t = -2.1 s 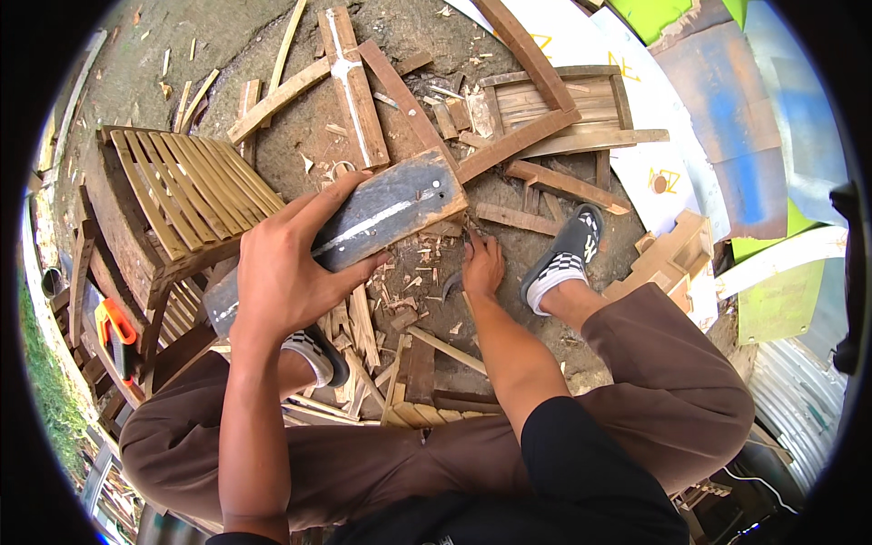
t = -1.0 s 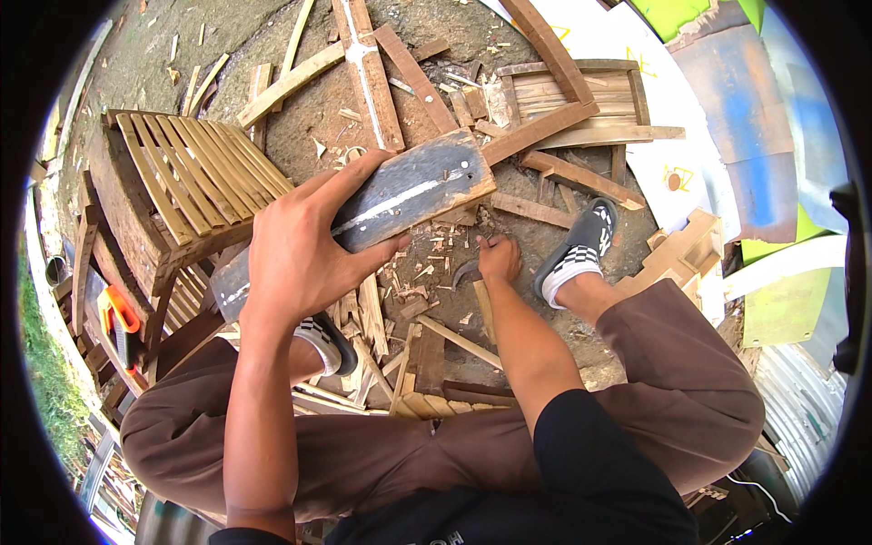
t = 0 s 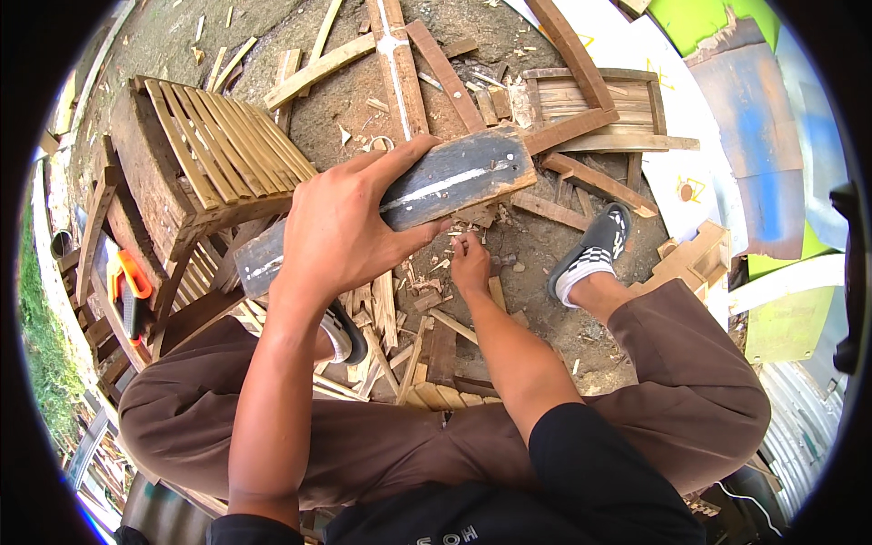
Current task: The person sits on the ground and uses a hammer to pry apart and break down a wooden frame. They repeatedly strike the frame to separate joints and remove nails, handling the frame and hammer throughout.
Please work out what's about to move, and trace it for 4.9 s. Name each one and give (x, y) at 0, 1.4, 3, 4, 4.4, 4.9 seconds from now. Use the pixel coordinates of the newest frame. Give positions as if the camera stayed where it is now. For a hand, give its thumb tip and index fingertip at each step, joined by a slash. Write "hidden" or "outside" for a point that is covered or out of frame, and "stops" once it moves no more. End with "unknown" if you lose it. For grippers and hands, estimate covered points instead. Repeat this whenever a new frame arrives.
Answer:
wooden frame with dark white-striped plank: (386, 208) (388, 235) (412, 253) (422, 250) (432, 256) (481, 261)
small metal nail: (461, 241) (622, 208) (576, 251) (558, 274) (566, 277) (610, 294)
left hand: (431, 226)/(421, 144) (453, 261)/(456, 182) (460, 286)/(482, 219) (466, 281)/(486, 215) (480, 288)/(499, 228) (515, 291)/(554, 234)
right hand: (456, 243)/(457, 243) (623, 204)/(623, 191) (590, 247)/(580, 231) (559, 278)/(575, 272) (564, 282)/(576, 281) (608, 298)/(621, 301)

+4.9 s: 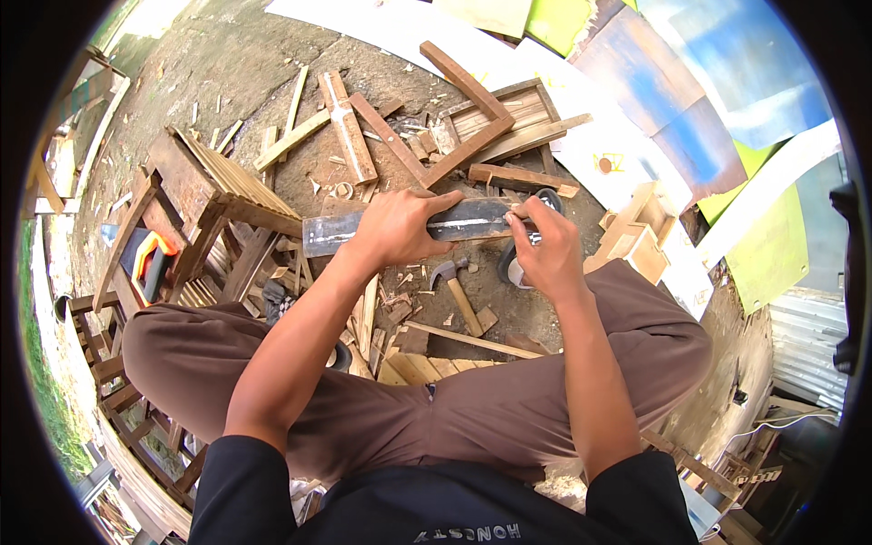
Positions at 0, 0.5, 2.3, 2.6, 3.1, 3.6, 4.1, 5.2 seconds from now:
wooden frame with dark white-striped plank: (411, 225) (432, 212) (436, 217) (442, 214) (436, 214) (445, 215) (441, 217) (444, 222)
small metal nail: (511, 214) (530, 213) (527, 220) (524, 217) (520, 214) (537, 219) (529, 222) (527, 235)
left hand: (444, 244)/(459, 193) (469, 236)/(483, 188) (465, 242)/(477, 191) (500, 234)/(503, 187) (514, 231)/(525, 199) (507, 218)/(526, 205) (519, 224)/(530, 208) (520, 237)/(517, 226)
right hand: (512, 220)/(521, 215) (532, 219)/(539, 212) (530, 220)/(539, 214) (520, 217)/(525, 209) (526, 223)/(526, 211) (543, 222)/(544, 215) (536, 228)/(537, 219) (447, 307)/(457, 299)

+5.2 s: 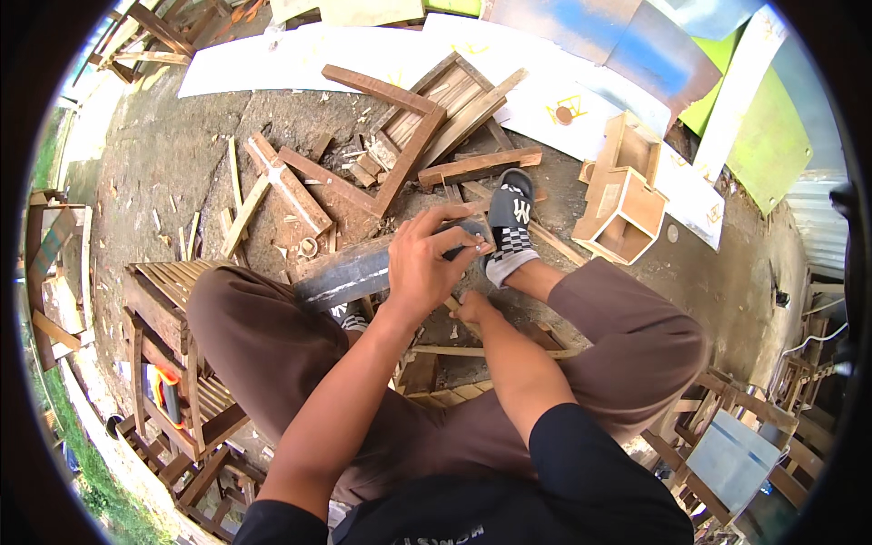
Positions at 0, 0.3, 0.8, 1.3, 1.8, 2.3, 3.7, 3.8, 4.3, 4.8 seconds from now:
claw hammer with wooden handle: (458, 309) (456, 311) (465, 295) (459, 298) (466, 295) (483, 314) (539, 295) (538, 295) (536, 288) (540, 288)
left hand: (478, 250)/(469, 240) (478, 245)/(469, 235) (479, 239)/(469, 230) (482, 237)/(471, 232) (486, 235)/(471, 228) (487, 234)/(473, 232) (483, 238)/(474, 230) (483, 237)/(474, 230) (487, 243)/(475, 227) (486, 254)/(476, 203)
right hand: (452, 315)/(461, 303) (455, 321)/(463, 295) (460, 311)/(449, 286) (450, 291)/(452, 283) (465, 291)/(471, 281) (486, 327)/(491, 320) (538, 301)/(539, 256) (540, 304)/(538, 259) (538, 295)/(535, 258) (550, 299)/(549, 266)

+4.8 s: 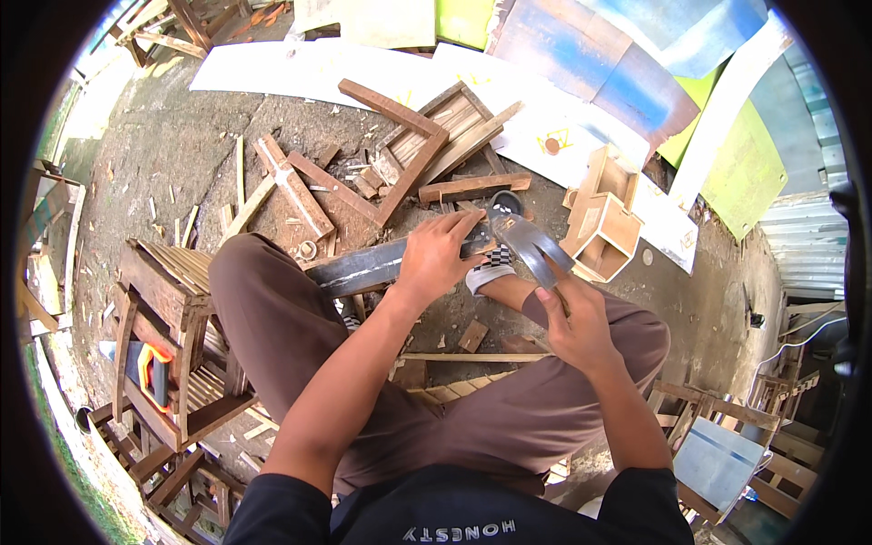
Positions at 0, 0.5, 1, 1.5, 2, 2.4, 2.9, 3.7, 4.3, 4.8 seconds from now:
claw hammer with wooden handle: (541, 271) (539, 268) (531, 271) (608, 261) (637, 253) (548, 258) (523, 264) (606, 237) (606, 235) (533, 264)
left hand: (484, 259)/(478, 212) (482, 256)/(476, 211) (483, 256)/(477, 210) (482, 256)/(476, 210) (479, 259)/(475, 210) (481, 259)/(474, 211) (479, 257)/(472, 208) (479, 260)/(468, 191) (453, 253)/(464, 191) (455, 251)/(446, 187)
right hand: (544, 292)/(543, 264) (538, 288)/(539, 263) (529, 292)/(530, 262) (569, 282)/(566, 261) (609, 283)/(603, 264) (545, 271)/(549, 246) (527, 275)/(529, 258) (596, 265)/(600, 233) (591, 271)/(595, 232) (531, 273)/(533, 247)

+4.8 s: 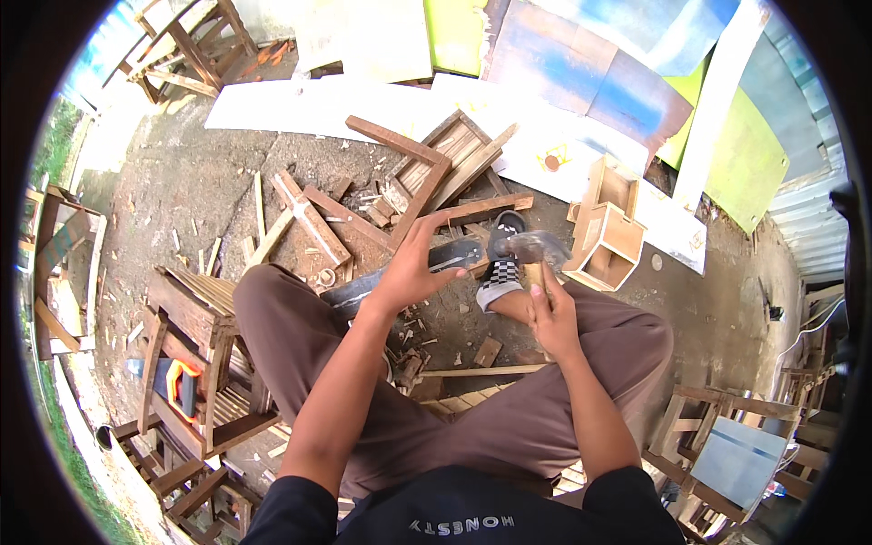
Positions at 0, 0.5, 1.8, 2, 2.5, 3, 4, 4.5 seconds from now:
wooden frame with dark white-striped plank: (403, 275) (409, 277) (409, 277) (409, 277) (400, 269) (387, 226) (363, 198) (376, 193)
claw hammer with wooden handle: (534, 277) (548, 279) (521, 269) (523, 270) (539, 269) (561, 277) (498, 323) (452, 291)
left hand: (459, 269)/(447, 212) (250, 284)/(258, 272) (239, 289)/(271, 279) (289, 268)/(264, 249) (386, 302)/(373, 251) (373, 248)/(363, 208) (346, 215)/(328, 194) (357, 231)/(339, 185)
right hand: (532, 285)/(533, 262) (530, 274)/(527, 265) (514, 259)/(511, 255) (515, 258)/(512, 256) (530, 262)/(526, 254) (552, 261)/(548, 257) (488, 326)/(489, 329) (566, 245)/(591, 217)

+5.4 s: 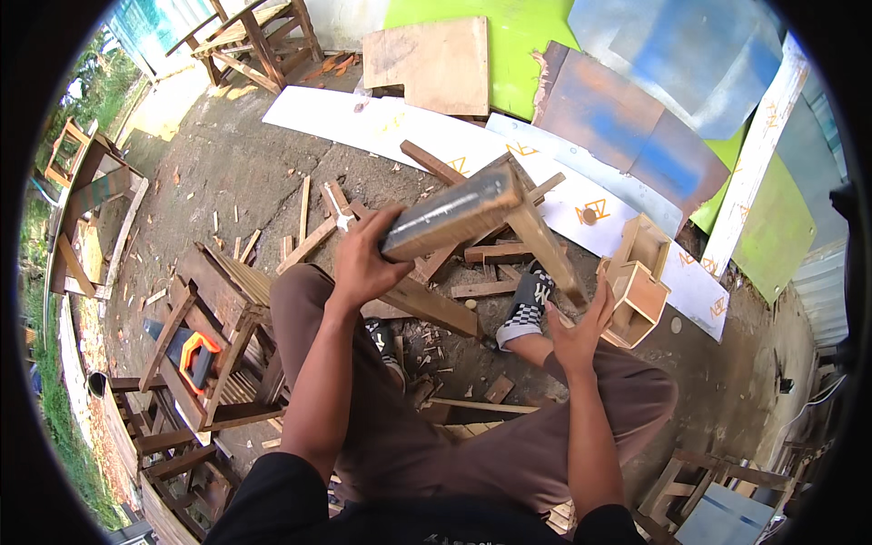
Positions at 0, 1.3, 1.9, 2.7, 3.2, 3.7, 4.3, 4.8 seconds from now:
wooden frame with dark white-striped plank: (429, 234) (350, 204) (355, 200) (383, 215) (370, 215) (375, 203) (392, 221) (419, 255)
left hand: (403, 259)/(399, 209) (352, 244)/(326, 218) (358, 235)/(331, 208) (377, 249)/(354, 211) (359, 255)/(339, 217) (362, 252)/(342, 210) (377, 257)/(364, 212) (402, 274)/(409, 233)
right hand: (560, 305)/(595, 277) (453, 346)/(451, 339) (443, 338)/(438, 340) (463, 361)/(463, 355) (451, 344)/(453, 337) (453, 335)/(453, 338) (434, 367)/(437, 362) (521, 339)/(530, 335)

